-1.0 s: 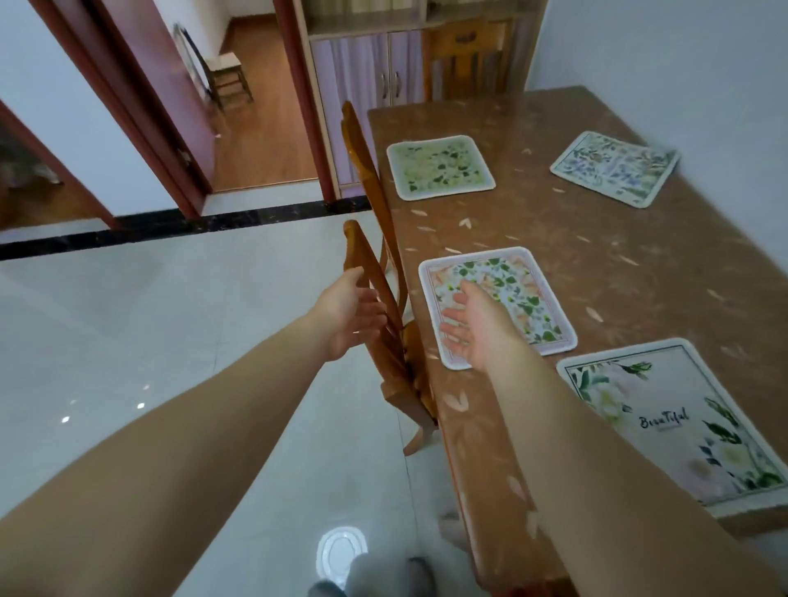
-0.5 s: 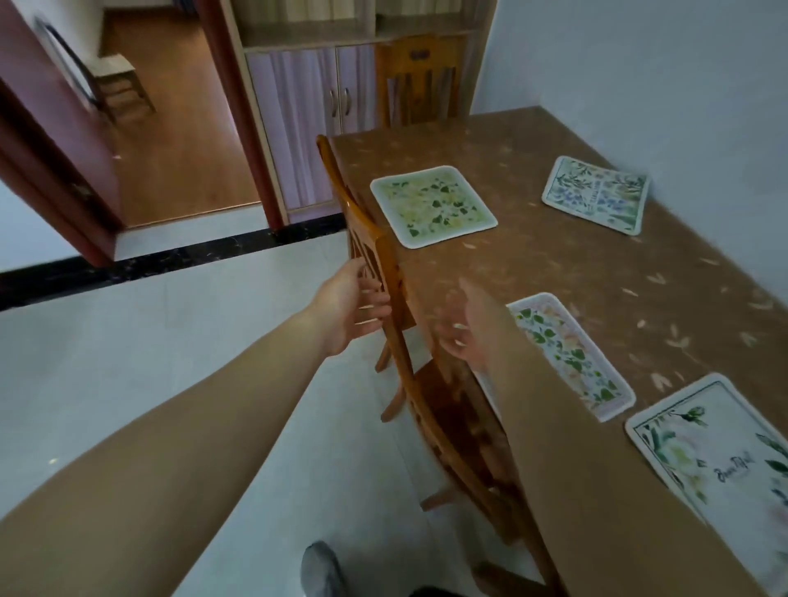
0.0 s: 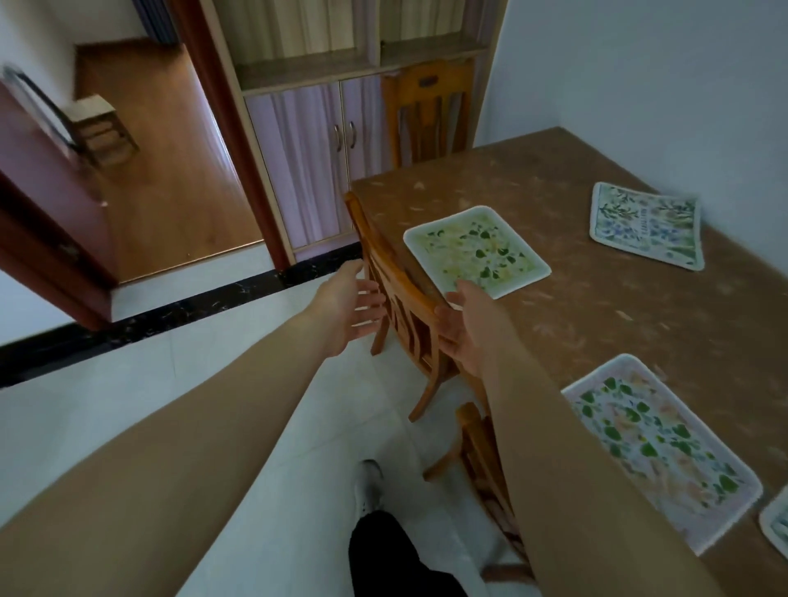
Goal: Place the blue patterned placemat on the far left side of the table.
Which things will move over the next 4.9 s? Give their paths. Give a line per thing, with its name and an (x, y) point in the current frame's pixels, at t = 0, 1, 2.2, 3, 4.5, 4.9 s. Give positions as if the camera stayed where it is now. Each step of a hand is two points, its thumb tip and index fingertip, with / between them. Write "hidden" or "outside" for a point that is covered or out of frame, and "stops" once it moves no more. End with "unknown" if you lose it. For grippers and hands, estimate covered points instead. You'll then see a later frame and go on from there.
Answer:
blue floral placemat: (646, 225) (646, 225) (646, 225) (646, 225) (641, 222) (617, 221)
left hand: (362, 260)/(381, 285) (272, 91)/(282, 111) (472, 70)/(466, 89) (567, 120)/(556, 136) (643, 161)/(626, 178) (622, 165)/(607, 175)
right hand: (456, 283)/(439, 297) (321, 124)/(326, 150) (476, 94)/(470, 106) (550, 155)/(542, 160) (631, 226)/(616, 226) (593, 219)/(585, 220)

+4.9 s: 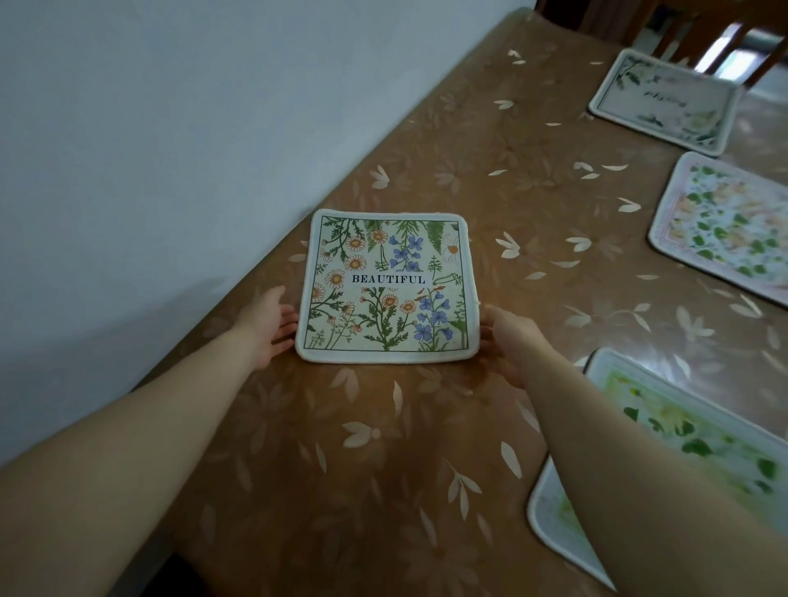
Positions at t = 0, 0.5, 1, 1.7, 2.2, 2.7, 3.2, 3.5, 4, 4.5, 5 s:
blue floral placemat: (389, 284) (390, 289) (400, 338) (392, 419) (383, 454) (377, 512) (370, 528) (370, 532) (366, 544) (367, 547) (368, 573)
left hand: (286, 289)/(300, 312) (310, 355)/(307, 362) (289, 390)/(290, 396) (266, 465)/(260, 460) (249, 482)/(243, 478) (231, 526)/(227, 520) (219, 543)/(216, 544) (217, 542)/(219, 525) (216, 551)/(219, 551) (213, 534)/(212, 538) (245, 500)/(255, 527)
right hand: (481, 312)/(469, 325) (477, 351)/(472, 361) (468, 434)/(459, 443) (466, 537)/(466, 544) (446, 591)/(445, 595) outside outside outside outside outside (506, 594)/outside

